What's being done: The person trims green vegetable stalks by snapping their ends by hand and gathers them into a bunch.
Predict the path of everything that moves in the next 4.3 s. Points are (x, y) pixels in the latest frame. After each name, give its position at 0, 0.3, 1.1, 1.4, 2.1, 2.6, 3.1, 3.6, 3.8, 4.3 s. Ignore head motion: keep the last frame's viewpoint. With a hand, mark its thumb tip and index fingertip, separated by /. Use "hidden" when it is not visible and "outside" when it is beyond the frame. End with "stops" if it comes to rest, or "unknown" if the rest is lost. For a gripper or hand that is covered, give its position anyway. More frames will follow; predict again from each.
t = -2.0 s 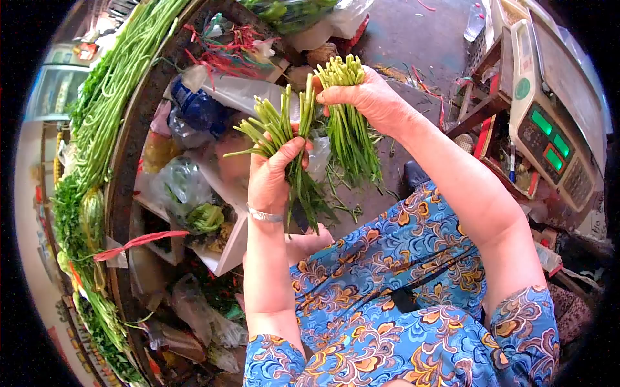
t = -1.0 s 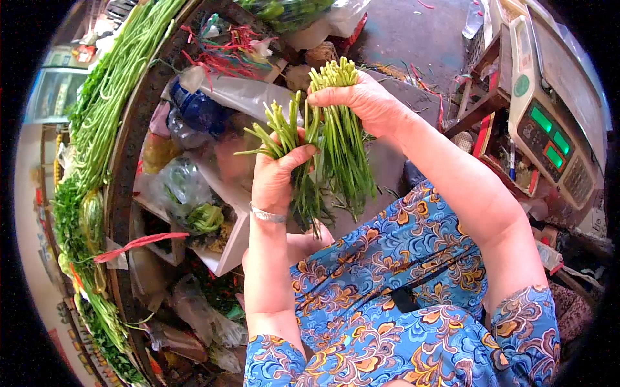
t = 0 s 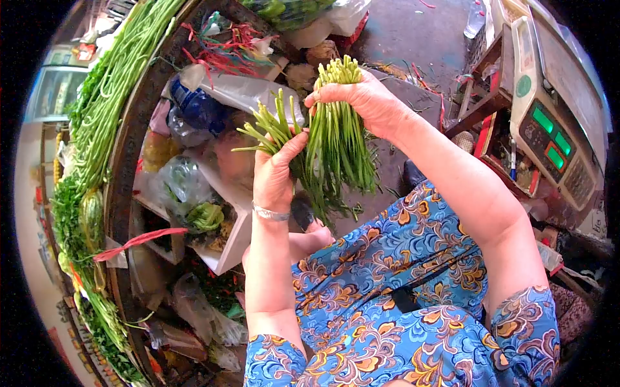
thick bunch of green chives: (338, 126) (340, 128) (338, 135) (341, 128) (348, 136) (348, 127) (347, 125) (347, 143) (352, 141) (358, 127)
loose handful of green chives: (289, 153) (286, 152) (290, 150) (294, 152) (304, 154) (294, 154) (283, 152) (289, 153) (285, 154) (264, 159)
left hand: (301, 137)/(296, 126) (299, 137)/(289, 127) (308, 136)/(299, 126) (310, 137)/(305, 128) (326, 144)/(328, 140) (307, 132)/(309, 126) (295, 129)/(299, 126) (305, 137)/(310, 137) (305, 136)/(310, 135) (262, 132)/(266, 125)
right hand: (318, 93)/(316, 93) (314, 100)/(314, 98) (307, 122)/(301, 112) (313, 111)/(310, 103) (314, 129)/(310, 118) (315, 108)/(314, 103) (318, 109)/(309, 93) (319, 134)/(314, 127) (322, 134)/(323, 125) (328, 108)/(320, 93)

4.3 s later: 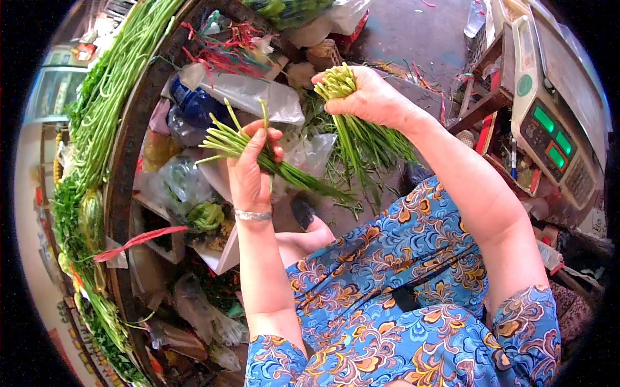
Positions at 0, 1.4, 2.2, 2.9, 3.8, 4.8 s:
thick bunch of green chives: (358, 126) (344, 150) (348, 135) (348, 141) (347, 139) (343, 136)
loose handful of green chives: (263, 158) (285, 153) (294, 152) (305, 159) (300, 167) (294, 164)
left hand: (262, 131)/(266, 123) (298, 130)/(303, 120) (311, 135)/(318, 129) (327, 145)/(331, 151) (305, 134)/(324, 138) (290, 131)/(303, 131)
right hand: (328, 107)/(320, 91) (318, 147)/(299, 134) (318, 114)/(314, 109) (316, 135)/(308, 128) (311, 116)/(313, 115) (314, 116)/(310, 105)

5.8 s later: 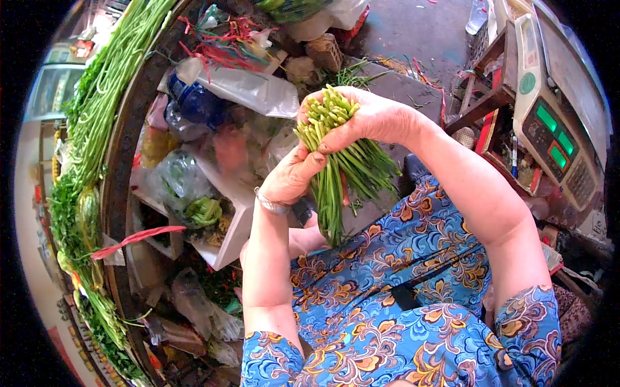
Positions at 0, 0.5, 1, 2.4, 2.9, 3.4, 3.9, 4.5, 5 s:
thick bunch of green chives: (341, 155) (351, 124) (389, 61) (279, 102) (278, 95) (276, 106) (273, 106) (289, 86) (299, 93)
left hand: (317, 151)/(330, 128) (340, 153)/(344, 135) (273, 139)/(260, 123) (271, 150)/(332, 131) (296, 152)/(313, 139) (288, 149)/(306, 131) (314, 153)/(314, 130) (345, 161)/(341, 141) (348, 164)/(339, 146)
right hand: (326, 151)/(302, 128) (327, 100)/(319, 81) (377, 31)/(384, 22) (319, 210)/(288, 194) (328, 213)/(300, 190) (329, 212)/(301, 182) (332, 193)/(318, 133) (328, 130)/(330, 118) (316, 124)/(321, 119)

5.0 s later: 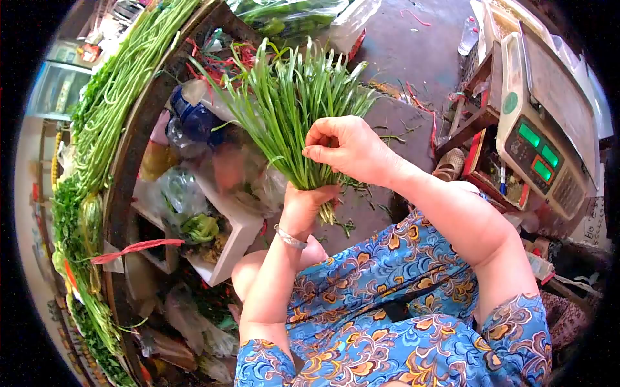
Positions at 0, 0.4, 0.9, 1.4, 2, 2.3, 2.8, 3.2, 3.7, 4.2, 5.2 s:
thick bunch of green chives: (295, 121) (288, 129) (283, 135) (290, 126) (279, 127) (287, 126) (292, 128) (294, 128) (290, 130) (276, 129) (242, 142)
left hand: (338, 187)/(331, 171) (325, 191)/(319, 174) (315, 190)/(310, 179) (325, 197)/(320, 177) (311, 191)/(306, 175) (316, 191)/(311, 177) (320, 195)/(315, 179) (322, 198)/(318, 181) (320, 194)/(315, 177) (308, 189)/(304, 175) (272, 182)/(276, 178)
right hand: (309, 151)/(314, 146) (321, 161)/(324, 153) (361, 102)/(365, 101) (314, 133)/(322, 130) (318, 130)/(320, 131) (328, 107)/(329, 102) (338, 94)/(339, 87) (319, 116)/(323, 116) (325, 120)/(324, 120) (333, 126)/(330, 118) (393, 65)/(392, 64)

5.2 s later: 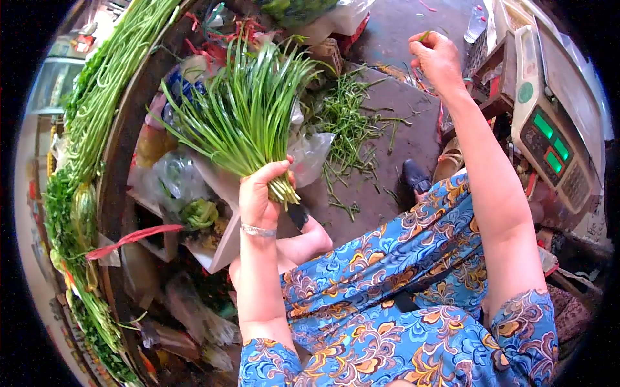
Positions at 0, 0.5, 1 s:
thick bunch of green chives: (247, 118) (252, 133) (196, 168)
left hand: (281, 162)/(285, 158) (286, 162)/(286, 155) (242, 197)/(251, 182)
right hand: (412, 44)/(409, 43) (380, 106)/(377, 95) (342, 155)/(336, 145)

